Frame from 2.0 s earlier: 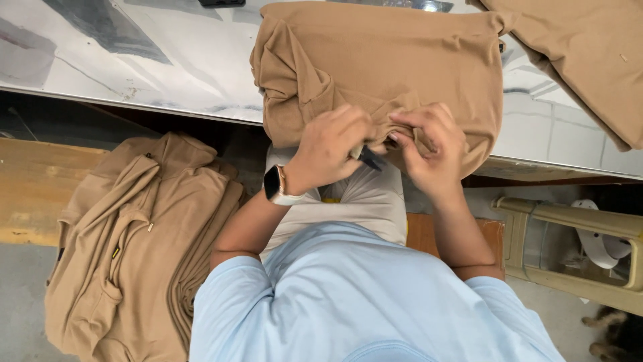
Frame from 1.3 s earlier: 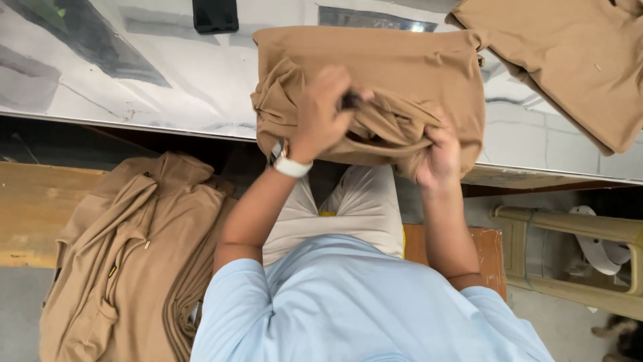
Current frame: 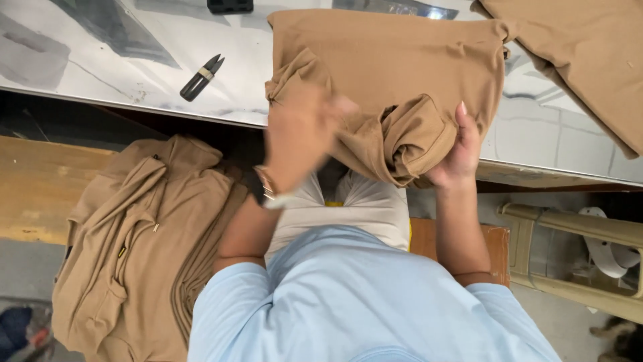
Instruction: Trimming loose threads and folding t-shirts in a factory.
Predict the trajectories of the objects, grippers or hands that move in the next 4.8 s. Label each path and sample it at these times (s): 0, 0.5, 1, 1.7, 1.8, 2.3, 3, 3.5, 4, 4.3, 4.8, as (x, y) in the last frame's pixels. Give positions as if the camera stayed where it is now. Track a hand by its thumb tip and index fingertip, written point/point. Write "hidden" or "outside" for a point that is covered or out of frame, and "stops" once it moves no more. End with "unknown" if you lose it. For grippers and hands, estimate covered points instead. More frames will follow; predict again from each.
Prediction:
black thread snips: (202, 77) (202, 77) (202, 77) (202, 77) (202, 77) (203, 69) (340, 109) (254, 65) (222, 79) stops
left hand: (343, 109)/(325, 103) (364, 119)/(367, 112) (348, 103)/(361, 103) (346, 105)/(355, 114) (345, 105)/(354, 112) (218, 70)/(195, 67) (345, 112)/(321, 112) (268, 72)/(247, 67) (347, 104)/(337, 105) (377, 141)/(369, 134) (339, 122)/(334, 131)
right hand: (463, 104)/(418, 97) (497, 112)/(492, 83) (367, 129)/(369, 130) (406, 89)/(398, 92) (391, 105)/(380, 94) (349, 94)/(351, 101) (357, 100)/(358, 101) (362, 90)/(361, 97) (384, 105)/(377, 113) (362, 129)/(353, 135) (353, 124)/(338, 116)

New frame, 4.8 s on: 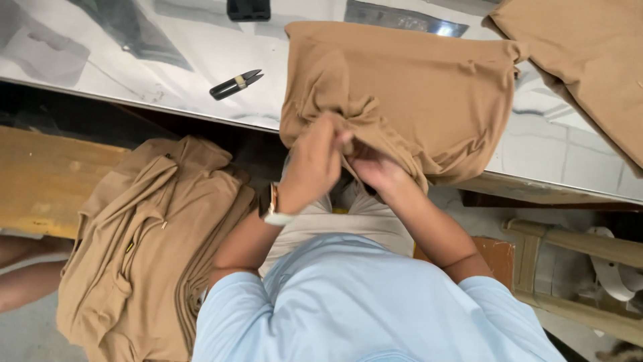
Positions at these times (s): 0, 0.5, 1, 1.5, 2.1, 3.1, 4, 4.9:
tan t-shirt: (397, 101) (401, 101) (402, 101) (409, 112) (395, 101) (415, 95) (396, 91) (386, 90)
left hand: (347, 131)/(342, 140) (325, 81)/(321, 91) (350, 112)/(344, 93) (332, 95)/(323, 90) (390, 44)/(379, 45) (451, 36)/outside (487, 110)/(476, 47) (390, 98)/(370, 38)
right hand: (360, 133)/(346, 126) (380, 133)/(367, 123) (389, 150)/(434, 109) (453, 217)/(454, 192) (574, 103)/(546, 118) (557, 85)/(601, 62) (576, 56)/(581, 56) (406, 95)/(411, 65)

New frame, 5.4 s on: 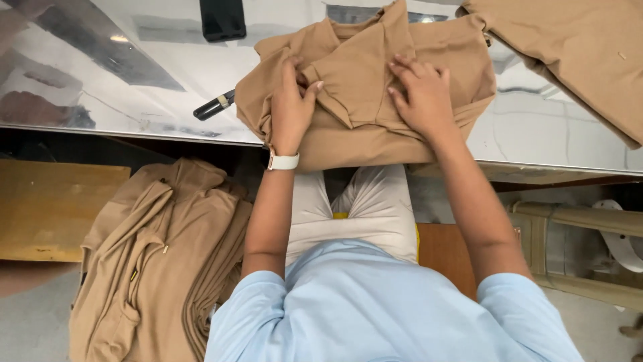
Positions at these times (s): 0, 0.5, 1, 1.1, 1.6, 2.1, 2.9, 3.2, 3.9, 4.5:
tan t-shirt: (367, 90) (362, 91) (359, 94) stops
black thread snips: (218, 105) (218, 105) (218, 105) (216, 104) (322, 86) (330, 113) (316, 104) (317, 109) (316, 111) (327, 118)
left hand: (319, 85)/(301, 61) (328, 126)/(327, 113) (234, 103)/(212, 83) (230, 116)/(202, 102) (322, 95)/(322, 81) (332, 121)/(327, 110) (325, 108)/(314, 107) (327, 112)/(317, 110) (322, 119)/(314, 108) (330, 123)/(322, 119)
right hand: (390, 92)/(388, 65) (338, 113)/(338, 113) (355, 104)/(353, 110) (350, 108)/(350, 106) (344, 114)/(340, 113) (349, 106)/(350, 111) (344, 111)/(342, 115) (369, 103)/(361, 112) (345, 109)/(344, 113) (343, 113)/(346, 114)

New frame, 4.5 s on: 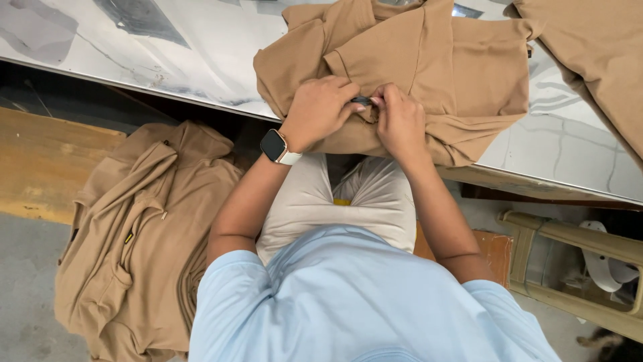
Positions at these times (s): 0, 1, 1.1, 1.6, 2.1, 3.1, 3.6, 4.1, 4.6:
tan t-shirt: (394, 82) (394, 79) (395, 79) (394, 79) (395, 78) (393, 87) (377, 90) (374, 81) (365, 84)
black thread snips: (358, 101) (350, 83) (361, 92) (360, 81) (367, 85) (375, 103) (352, 105) (394, 112) (392, 97)
left hand: (361, 107)/(352, 101) (371, 112)/(355, 82) (365, 105)/(360, 89) (382, 81)/(369, 76) (390, 87)/(376, 79) (367, 106)/(369, 101) (365, 106)/(354, 110) (383, 101)/(396, 102) (390, 100)/(396, 90)
right hand: (375, 98)/(378, 100) (370, 108)/(375, 103) (375, 101)/(387, 103) (407, 97)/(405, 102) (393, 110)/(397, 107) (398, 97)/(402, 96) (407, 120)/(408, 109) (403, 111)/(407, 111) (406, 113)/(407, 116)

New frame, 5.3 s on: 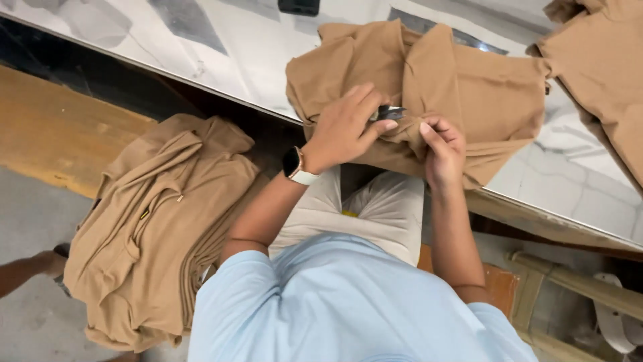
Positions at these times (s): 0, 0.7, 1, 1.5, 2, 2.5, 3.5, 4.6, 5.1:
black thread snips: (389, 113) (396, 117) (396, 116) (376, 123) (394, 131) (392, 127) (371, 119) (385, 124) (369, 108)
left hand: (395, 123)/(387, 104) (397, 120)/(392, 110) (399, 122)/(392, 111) (396, 130)/(385, 123) (385, 129)/(401, 126) (385, 129)/(403, 122) (372, 129)/(368, 115) (387, 130)/(380, 119) (382, 119)/(372, 103)
right hand: (424, 122)/(421, 122) (413, 124)/(409, 128) (416, 119)/(411, 122) (425, 121)/(420, 120) (430, 124)/(425, 122) (430, 120)/(426, 118) (407, 123)/(418, 123) (407, 119)/(410, 126) (410, 120)/(415, 105)

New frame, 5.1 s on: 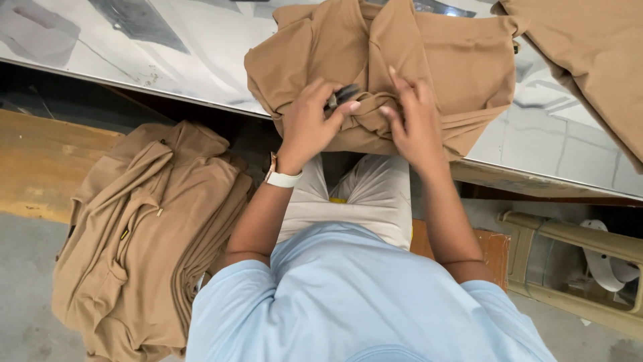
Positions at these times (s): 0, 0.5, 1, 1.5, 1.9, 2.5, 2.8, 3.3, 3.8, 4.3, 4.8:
tan t-shirt: (382, 75) (383, 76) (381, 76) (384, 75) (418, 81) (408, 70) (393, 50) (392, 48) (392, 49) (398, 50) (415, 61)
black thread snips: (342, 96) (343, 110) (291, 108) (328, 123) (270, 62) outside outside outside outside (411, 22) (385, 85)
left hand: (356, 106)/(344, 90) (349, 117)/(342, 106) (304, 102)/(299, 99) (323, 121)/(326, 110) (287, 67)/(266, 76) outside outside outside outside (405, 32)/(409, 6) (394, 94)/(388, 88)
right hand: (385, 103)/(389, 86) (408, 141)/(419, 146) (418, 133)/(425, 142) (477, 102)/(478, 85) (407, 46)/(432, 22) (309, 66)/(330, 11) (310, 54)/outside (314, 8)/(307, 13) outside (532, 5)/outside (396, 116)/(405, 109)

